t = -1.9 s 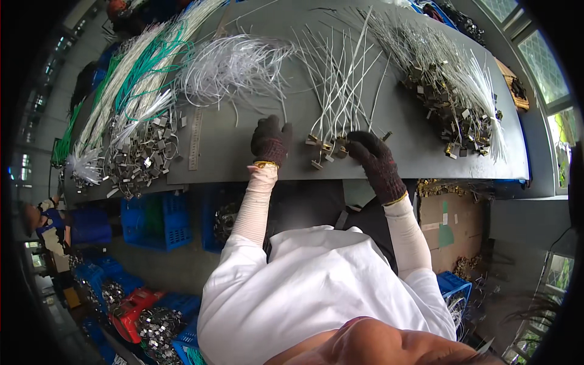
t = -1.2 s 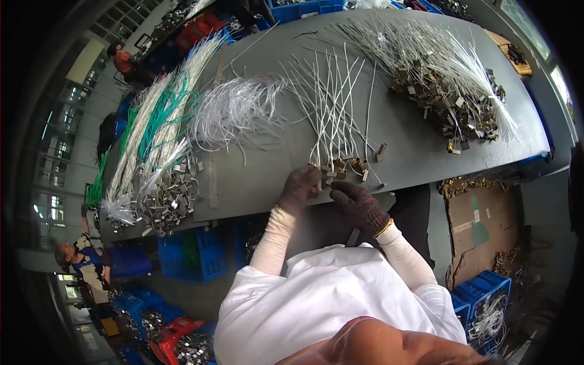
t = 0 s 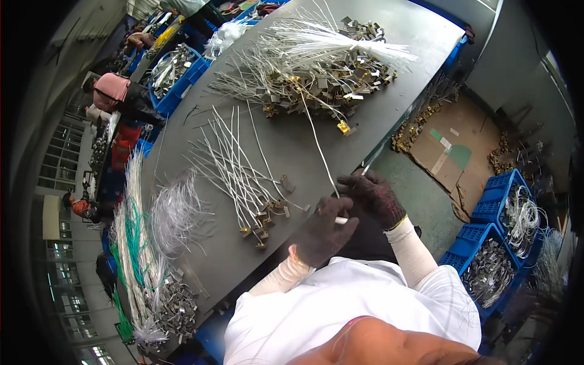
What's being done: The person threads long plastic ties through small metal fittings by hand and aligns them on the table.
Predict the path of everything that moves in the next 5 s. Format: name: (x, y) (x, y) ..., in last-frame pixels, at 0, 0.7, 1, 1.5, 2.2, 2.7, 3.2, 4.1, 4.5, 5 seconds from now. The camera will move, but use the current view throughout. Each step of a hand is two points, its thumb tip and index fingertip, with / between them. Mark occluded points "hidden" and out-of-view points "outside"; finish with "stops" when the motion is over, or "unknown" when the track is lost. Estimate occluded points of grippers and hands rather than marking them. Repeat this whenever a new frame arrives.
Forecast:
thin wire with metal fitting: (321, 153) (276, 201) (284, 196) (290, 194) (272, 208) (240, 215) (240, 176) hidden hidden hidden
clear plastic sleeve: (370, 164) (347, 86) (368, 80) (374, 78) (265, 128) (214, 172) (228, 160) hidden hidden hidden
clear plastic sleeve: hidden hidden hidden hidden hidden hidden hidden hidden (413, 177) (389, 139)
left hand: (350, 220)/(346, 203) (270, 282)/(269, 280) (268, 278)/(267, 275) (269, 276)/(267, 273) (266, 258)/(276, 249) (241, 253)/(256, 235) (210, 234)/(204, 237) (309, 200)/(305, 191) (353, 144)/(350, 133) (337, 152)/(328, 143)
right hand: (357, 175)/(350, 175) (308, 105)/(302, 103) (333, 86)/(324, 83) (333, 97)/(330, 96) (262, 210)/(261, 204) (256, 245)/(250, 236) (259, 208)/(255, 201) (349, 175)/(341, 169) (391, 181)/(387, 175) (356, 149)/(354, 145)

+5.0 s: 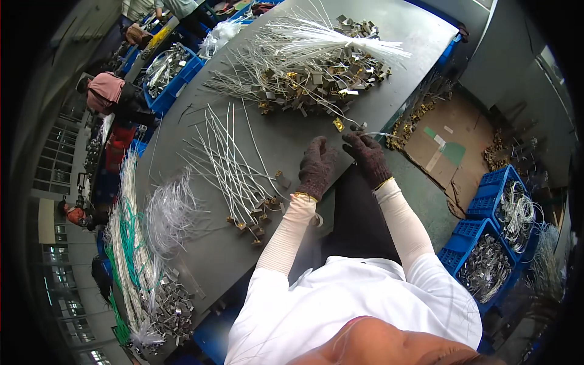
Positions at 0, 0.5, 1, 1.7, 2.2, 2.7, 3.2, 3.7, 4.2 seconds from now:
thin wire with metal fitting: (328, 108) (328, 108) (312, 144) (288, 193) (290, 195) (298, 197) (285, 175) (289, 180) (277, 178)
clear plastic sleeve: (383, 134) (405, 131) (368, 159) (369, 60) (382, 68) (377, 67) (275, 97) (282, 108) (267, 138)
left hand: (332, 149)/(322, 139) (331, 128)/(329, 126) (317, 184)/(325, 182) (266, 269)/(272, 273) (264, 270)/(269, 273) (269, 270)/(275, 271) (288, 250)/(294, 245) (281, 251)/(294, 250) (253, 236)/(276, 230)
right hand: (350, 145)/(349, 141) (357, 138)/(353, 135) (338, 182)/(333, 180) (317, 86)/(309, 86) (320, 83)/(314, 85) (324, 101)/(317, 100) (271, 187)/(268, 193) (260, 190)/(252, 194) (261, 224)/(250, 215)

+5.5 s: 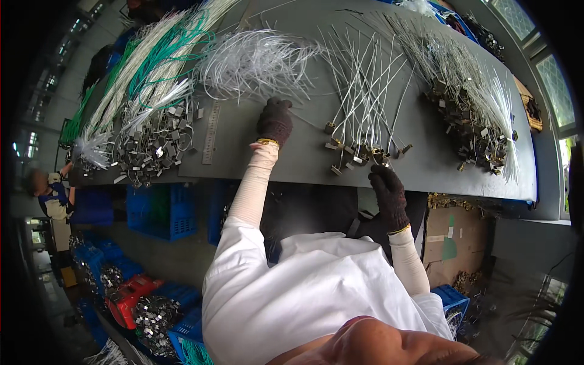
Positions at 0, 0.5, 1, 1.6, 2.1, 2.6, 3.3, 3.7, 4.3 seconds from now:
thin wire with metal fitting: hidden hidden hidden (467, 143) (459, 169) (455, 180) (442, 179) stops
clear plastic sleeve: (306, 121) hidden hidden (473, 224) (457, 215) (468, 184) (515, 240) (517, 215) (518, 211)
left hand: (286, 111)/(285, 103) (295, 116)/(297, 114) (370, 182)/(376, 178) (454, 169)/(457, 155) (421, 220)/(425, 217) (377, 234)/(389, 225) (330, 190)/(325, 192) (327, 181)/(322, 184) (328, 182)/(322, 185)
right hand: (373, 178)/(374, 167) (358, 183)/(355, 175) (374, 184)/(373, 169) (462, 225)/(455, 220) (438, 213)/(433, 210) (451, 187)/(439, 185) (516, 188)/(512, 179) stops

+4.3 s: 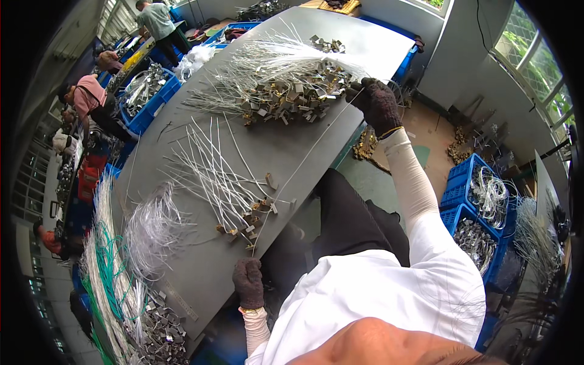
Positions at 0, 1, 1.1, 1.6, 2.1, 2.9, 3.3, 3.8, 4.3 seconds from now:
thin wire with metal fitting: (301, 164) (261, 159) (254, 162) (268, 175) (266, 176) (273, 177) (277, 173) (264, 168) (266, 177)
clear plastic sleeve: (392, 82) (265, 102) (255, 109) (269, 153) (274, 137) (285, 137) (287, 138) (269, 120) (271, 140)
left hand: (253, 261)/(255, 264) (273, 235)/(278, 234) (267, 232)/(273, 228) (260, 235)/(265, 218) (276, 242)/(265, 229) (264, 240)/(257, 227) (270, 242)/(263, 232) (275, 244)/(271, 238) (277, 246)/(270, 231)
right hand: (368, 79)/(360, 80) (256, 171)/(256, 182) (252, 204)/(249, 209) (259, 228)/(252, 226) (264, 219)/(255, 219) (264, 216)/(254, 208) (266, 213)/(259, 217) (261, 224)/(254, 225) (269, 221)/(259, 220)

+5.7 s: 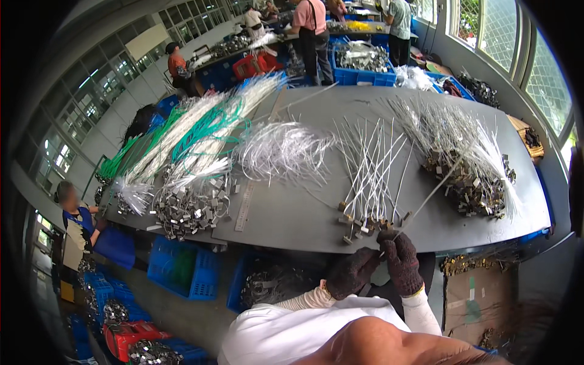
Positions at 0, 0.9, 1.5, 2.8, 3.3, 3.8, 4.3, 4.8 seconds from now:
thin wire with metal fitting: (422, 206) hidden hidden hidden hidden (320, 144) (322, 136) (325, 135)
clear plastic sleeve: (438, 187) hidden hidden hidden hidden (321, 113) (324, 105) (327, 107)
left hand: (376, 263)/(380, 256) (96, 290)/(97, 291) (85, 298)/(88, 302) (317, 206)/(312, 197) (322, 223)/(321, 218) (321, 224)/(320, 221) (321, 227)/(319, 217) (323, 221)/(321, 220)
right hand: (387, 242)/(383, 237) (337, 252)/(330, 246) (351, 275)/(345, 268) (369, 259)/(366, 252) (420, 226)/(422, 219) stops

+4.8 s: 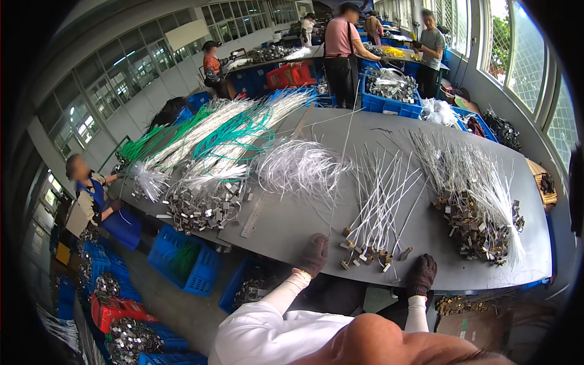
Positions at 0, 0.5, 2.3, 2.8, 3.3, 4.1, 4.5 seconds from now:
thin wire with metal fitting: (342, 160) (230, 157) hidden (323, 157) (324, 158) (331, 156) (332, 158)
clear plastic sleeve: (349, 132) (218, 125) hidden (322, 126) (323, 128) (331, 128) (333, 127)
left hand: (326, 243)/(324, 241) (277, 233)/(276, 229) (267, 222)/(267, 218) (333, 241)/(333, 237) stops

